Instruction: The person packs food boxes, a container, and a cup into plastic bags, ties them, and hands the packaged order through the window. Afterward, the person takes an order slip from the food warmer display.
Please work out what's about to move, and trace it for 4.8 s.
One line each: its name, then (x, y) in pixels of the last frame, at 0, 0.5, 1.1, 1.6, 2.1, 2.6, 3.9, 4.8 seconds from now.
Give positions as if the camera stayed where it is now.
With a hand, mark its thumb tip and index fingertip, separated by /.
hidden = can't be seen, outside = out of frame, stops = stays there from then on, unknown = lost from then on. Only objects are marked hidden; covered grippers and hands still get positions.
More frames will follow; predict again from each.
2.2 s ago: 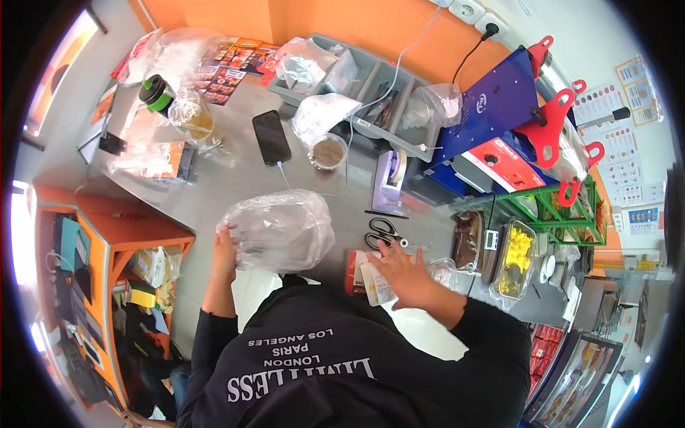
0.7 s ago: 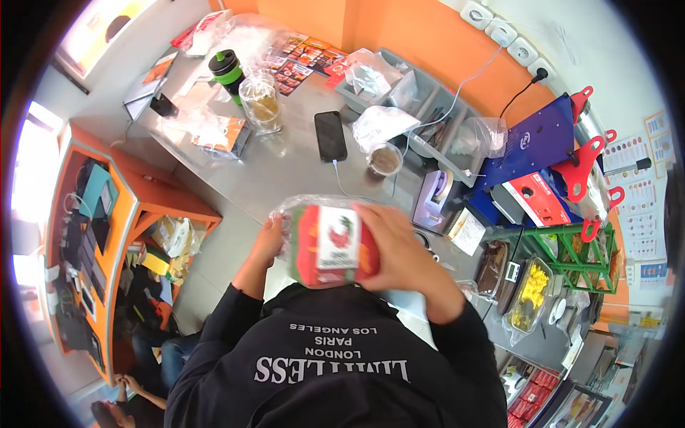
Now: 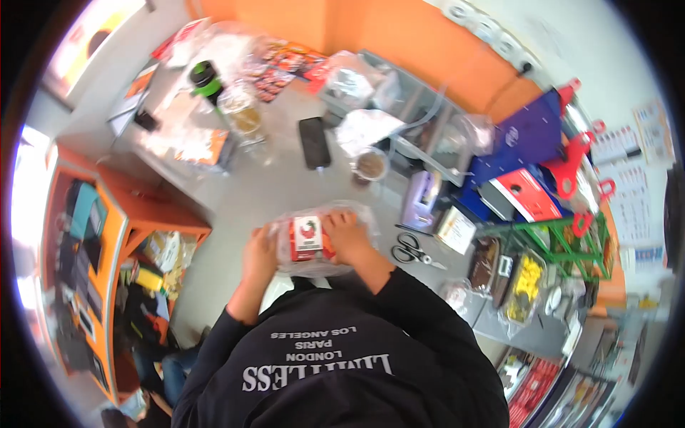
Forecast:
large clear plastic bag: (321, 240) (334, 250) (334, 245) (328, 249) (339, 249) (331, 249) (328, 234) (317, 230)
red food box: (314, 238) (348, 243) (339, 251) (317, 259) (345, 253) (328, 253) (325, 229) (294, 216)
small box with white receipt: (456, 229) (456, 229) (456, 229) (456, 229) (456, 229) (446, 221) (323, 240) (311, 230)
round clear plastic container: (454, 294) (454, 294) (444, 295) (315, 243) (325, 245) (319, 244) hidden hidden
left hand: (274, 235)/(272, 227) (248, 256)/(246, 259) (258, 237)/(270, 238) (263, 235)/(276, 236) (267, 246)/(280, 234) (264, 244)/(277, 239) (241, 230)/(250, 236) (242, 220)/(252, 227)
right hand: (332, 258)/(323, 216) (467, 265)/(485, 254) (448, 294)/(460, 288) (320, 243)/(326, 209) (437, 210)/(447, 206) (431, 229)/(459, 203) (424, 153)/(421, 153) (435, 128)/(432, 129)

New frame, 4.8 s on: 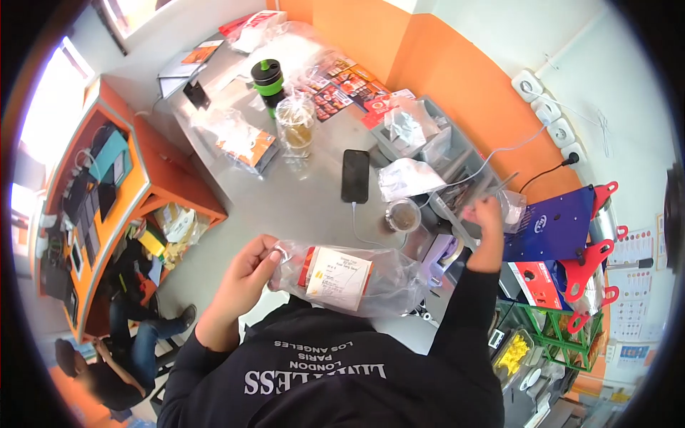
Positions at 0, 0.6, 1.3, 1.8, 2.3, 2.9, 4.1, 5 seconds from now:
large clear plastic bag: (345, 279) (341, 274) (336, 287) (343, 282) (350, 276) (334, 278) (379, 311) (434, 265)
red food box: (334, 273) (334, 282) (336, 293) hidden hidden hidden (340, 351) (436, 304)
small box with white receipt: (338, 278) (333, 301) (337, 324) (338, 329) (343, 319) (338, 317) outside (479, 360)
black straw: (501, 186) (333, 232) hidden hidden hidden hidden hidden (420, 306)
left hand: (276, 249)/(282, 257) (293, 233)/(303, 233) (285, 244)/(285, 245) (340, 287)/(340, 255) (338, 268)/(341, 254) (327, 289)/(335, 241) (422, 285)/(411, 258) (414, 258)/(481, 234)
right hand: (473, 198)/(470, 198) (358, 244)/(361, 242) (402, 286)/(389, 268) (346, 262)/(342, 256) (342, 301)/(363, 244) (336, 268)/(334, 256) (400, 311)/(437, 311) (397, 280)/(417, 248)

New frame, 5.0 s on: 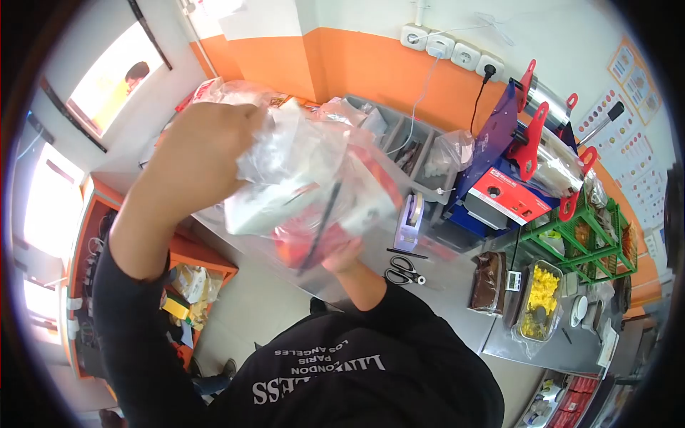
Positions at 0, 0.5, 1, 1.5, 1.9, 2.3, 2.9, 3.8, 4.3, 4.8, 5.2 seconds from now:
large clear plastic bag: (312, 184) (300, 261) (304, 259) (288, 259) (287, 259) (292, 260) (302, 256) (299, 256) (293, 258) stops
red food box: (337, 219) (306, 262) (303, 265) (275, 241) (278, 252) (281, 264) (286, 282) hidden hidden hidden hidden
small box with white receipt: (280, 193) (271, 261) (290, 263) (279, 246) (268, 247) (271, 254) (282, 269) (284, 271) (282, 264) stops
left hand: (238, 159)/(260, 125) (259, 238)/(268, 226) (282, 244)/(283, 239) (275, 267)/(277, 254) (272, 271)/(274, 257) (272, 265)/(272, 256) (275, 254)/(272, 242) (278, 259)/(268, 247) (274, 250)/(272, 245) stops
right hand: (319, 223)/(331, 194) (334, 238)/(331, 244) (441, 189)/(443, 190) (335, 231)/(334, 223) (293, 248)/(289, 241) (282, 252)/(277, 247) (285, 250)/(285, 243) (285, 250)/(289, 242) (287, 250)/(289, 248) stops

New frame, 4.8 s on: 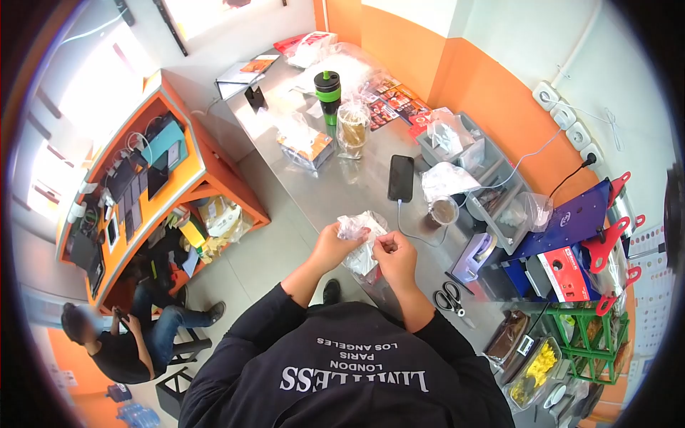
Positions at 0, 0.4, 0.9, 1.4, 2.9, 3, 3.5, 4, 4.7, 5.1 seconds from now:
large clear plastic bag: (363, 245) (364, 245) (368, 246) (371, 242) (331, 180) stops
small box with white receipt: (364, 251) (364, 251) (361, 255) (367, 237) hidden hidden hidden hidden (330, 166) (330, 166)
left hand: (364, 236)/(363, 228) (365, 235)/(362, 228) (363, 240)/(361, 229) (367, 232)/(360, 224) (200, 206)/(195, 196) (191, 216)/(184, 208) (214, 276)/(208, 273) (208, 261)/(206, 257) (234, 286)/(231, 283) (241, 293)/(237, 290)
right hand: (375, 241)/(378, 241) (375, 238)/(377, 238) (372, 230)/(373, 228) (371, 261)/(370, 266) (296, 88)/(301, 90) (305, 92)/(311, 92) (312, 78)/(314, 80) (290, 35)/(300, 43) (473, 164)/(472, 163) (475, 164)/(476, 165)

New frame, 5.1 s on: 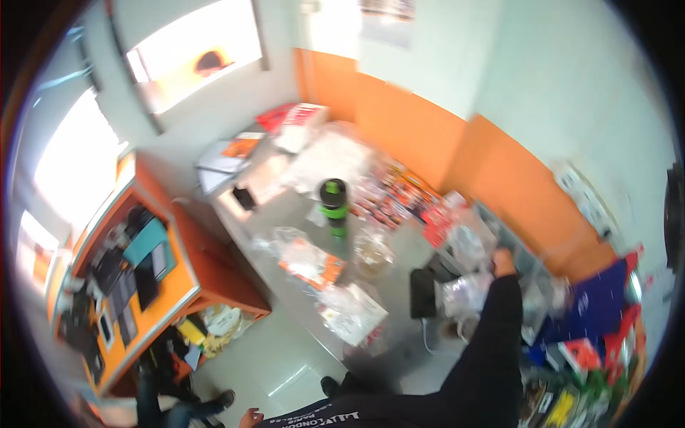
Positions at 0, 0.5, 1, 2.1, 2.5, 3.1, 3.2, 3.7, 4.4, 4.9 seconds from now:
narrow clear plastic cup bag: hidden hidden hidden (479, 257) (489, 248) (502, 241) (506, 239) (498, 224) (230, 415) (247, 403)
left hand: (262, 409)/(257, 404) outside outside outside outside outside outside (258, 417)/(255, 413) (206, 418)/(215, 418) (220, 409)/(225, 408)
right hand: (492, 255)/(492, 256) (483, 237)/(479, 247) (490, 236)/(491, 236) (483, 250)/(486, 252) (493, 239)/(496, 241) (513, 219)/(512, 227) (517, 215)/(516, 224) (506, 236)/(493, 235) (250, 398)/(246, 399) (277, 381)/(269, 381)

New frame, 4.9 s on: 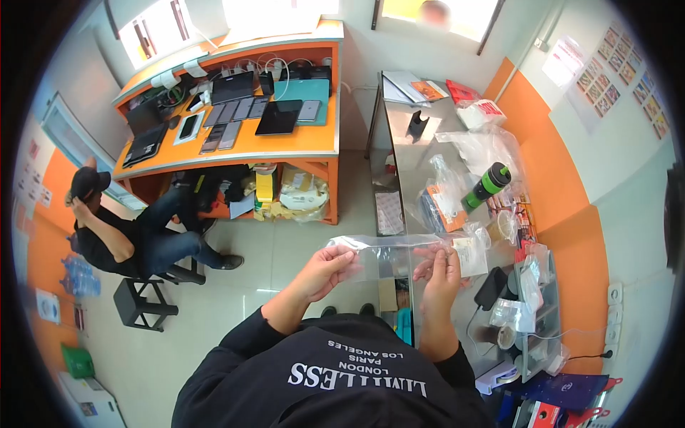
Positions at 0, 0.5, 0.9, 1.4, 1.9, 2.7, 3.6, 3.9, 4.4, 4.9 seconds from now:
narrow clear plastic cup bag: (387, 257) (389, 256) (360, 290) (366, 297) (347, 296) (356, 302) (321, 284) (317, 287) (330, 290) (334, 252)
left hand: (343, 249)/(351, 251) (343, 251)/(345, 255) (365, 296)/(349, 293) (354, 288)/(344, 283) (348, 295)/(349, 294) (348, 307)/(336, 303) (315, 278)/(308, 281) (312, 279)/(303, 278) (314, 275)/(311, 262) (313, 223)/(318, 232)
right hand: (441, 251)/(431, 248) (439, 259)/(431, 256) (367, 291)/(372, 291) (367, 310)/(370, 318) (355, 296)/(361, 296) (361, 289)/(368, 300) (320, 296)/(319, 285) (319, 302)/(326, 298) (342, 295)/(349, 295) (366, 237)/(348, 248)

